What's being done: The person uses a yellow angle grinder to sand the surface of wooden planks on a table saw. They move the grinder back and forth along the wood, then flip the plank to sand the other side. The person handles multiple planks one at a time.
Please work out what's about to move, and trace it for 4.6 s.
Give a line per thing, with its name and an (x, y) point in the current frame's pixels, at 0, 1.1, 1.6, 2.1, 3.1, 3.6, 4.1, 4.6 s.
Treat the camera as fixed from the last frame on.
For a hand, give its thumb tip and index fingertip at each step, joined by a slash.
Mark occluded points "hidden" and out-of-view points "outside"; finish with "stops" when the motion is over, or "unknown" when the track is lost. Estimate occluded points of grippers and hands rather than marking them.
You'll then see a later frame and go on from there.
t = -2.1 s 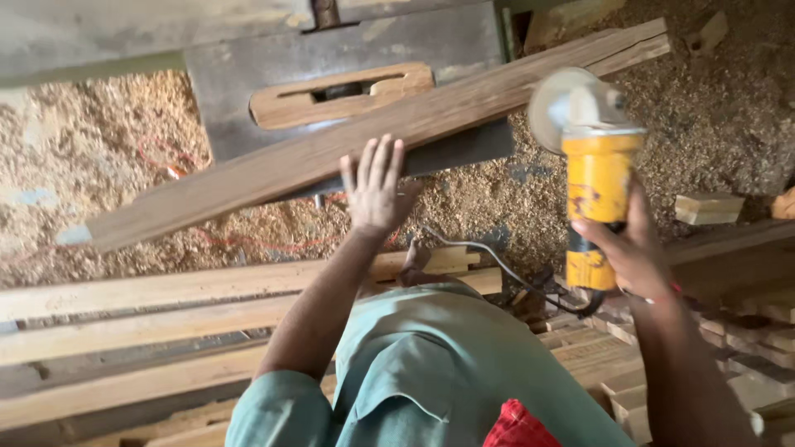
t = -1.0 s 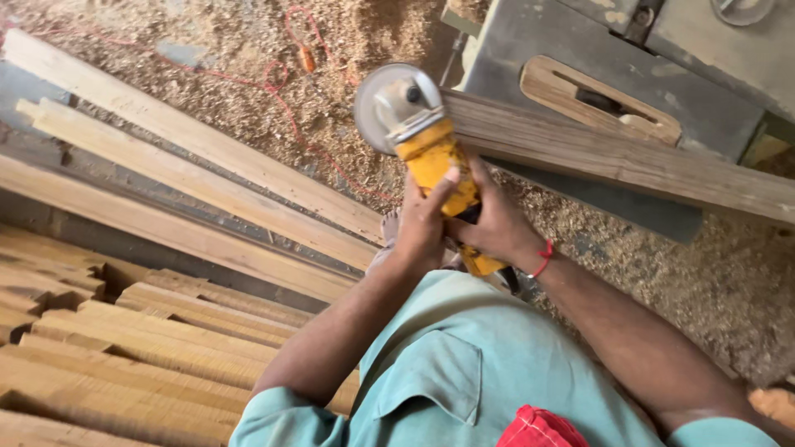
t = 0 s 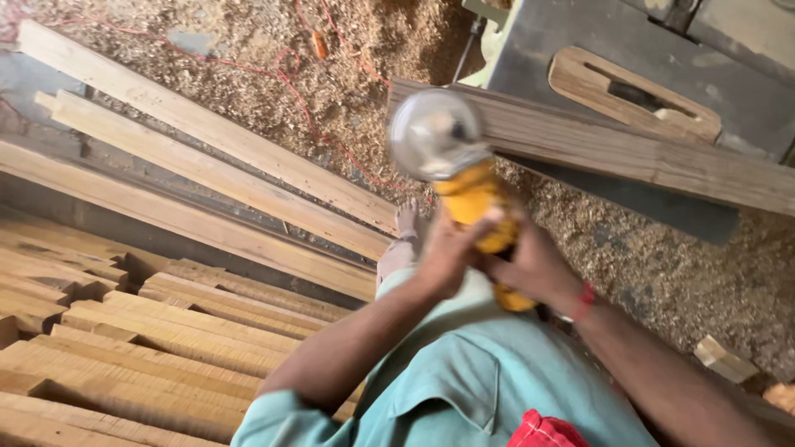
yellow angle grinder: (470, 192) (768, 235) outside outside outside outside (552, 205) (408, 240)
long wooden plank: (609, 149) (609, 149) (623, 125) (642, 121) (675, 120) (687, 132) stops
left hand: (493, 215)/(476, 183) outside/(762, 236) (696, 198)/(739, 130) (669, 154)/(669, 86) (635, 125)/(573, 65) (555, 134)/(531, 84) (575, 233)/(577, 234) (439, 271)/(444, 232)
right hand: (469, 258)/(476, 198) (727, 281)/(794, 232) outside outside outside outside (563, 264)/(583, 189) (480, 345)/(469, 248)

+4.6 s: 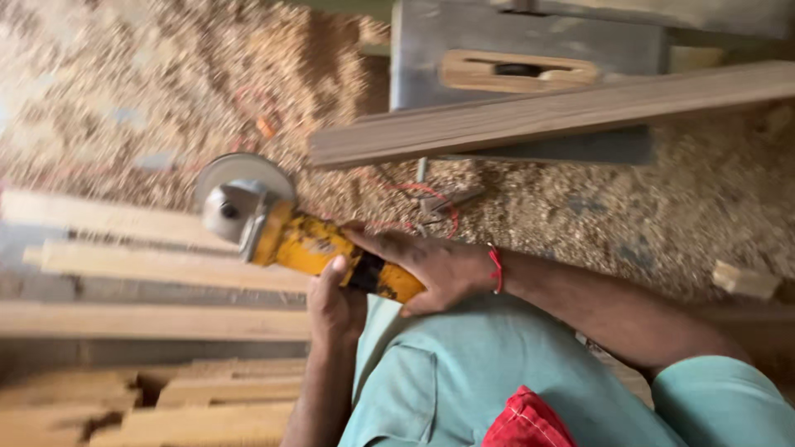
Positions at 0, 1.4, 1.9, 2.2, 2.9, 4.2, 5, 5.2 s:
yellow angle grinder: (304, 242) outside outside (747, 14) (678, 10) outside stops
long wooden plank: (559, 112) (559, 112) (482, 123) (458, 161) (472, 169) (439, 196) (427, 174) (427, 174)
left hand: (342, 261)/(346, 229) (565, 149)/(550, 126) (624, 135)/(620, 51) (583, 172)/(557, 121) (561, 210)/(531, 165) (519, 227)/(520, 179) outside outside
right hand: (406, 316)/(354, 229) outside outside (774, 67)/outside (711, 78)/(750, 27) (724, 201)/(733, 182) (752, 206)/(759, 194) (763, 216)/(772, 206)

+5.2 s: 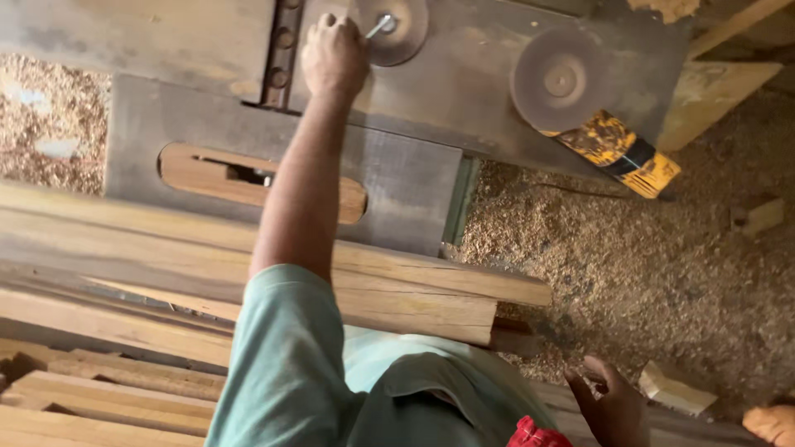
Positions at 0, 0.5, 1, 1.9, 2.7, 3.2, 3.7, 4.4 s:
long wooden plank: (230, 258) (230, 258) (230, 258) (242, 296) (231, 328) (184, 308) (183, 285) (252, 283)
round abrasive disc with black and yellow label: (391, 27) (367, 28) (360, 44) (403, 294) (203, 283) (363, 318) (395, 317) (453, 341)
left hand: (362, 37)/(352, 36) (367, 31)/(305, 9) (324, 104)/(321, 94) (36, 361)/(68, 358) (81, 370)/(106, 351) (52, 365)/(88, 338) (30, 328)/outside (265, 315)/(227, 269)
right hand: (568, 374)/(590, 359) (564, 355)/(584, 337) (528, 357)/(539, 322) (283, 384)/(244, 367) (17, 367)/outside (203, 362)/(167, 340) (310, 327)/(293, 306) (424, 332)/(415, 313)

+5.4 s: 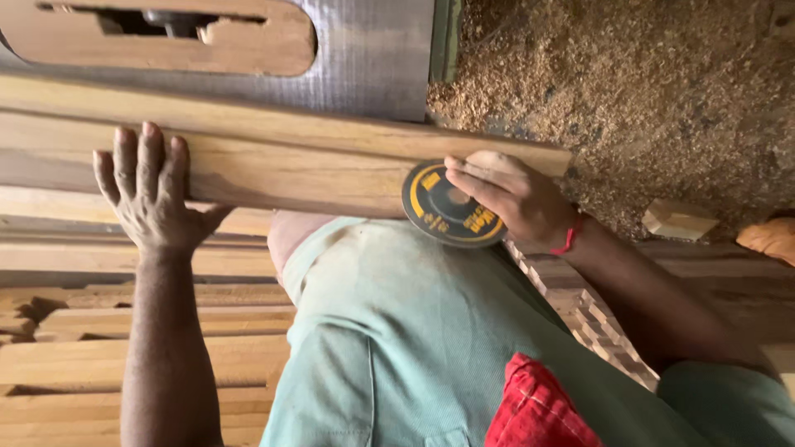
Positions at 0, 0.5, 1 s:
long wooden plank: (236, 151) (212, 173) (228, 196)
round abrasive disc with black and yellow label: (455, 201) (451, 220) (488, 248)
left hand: (239, 193)/(180, 136) (235, 209)/(169, 159) (286, 246)/(261, 200)
right hand: (476, 210)/(461, 173) (439, 232)/(419, 190) (478, 250)/(463, 219)

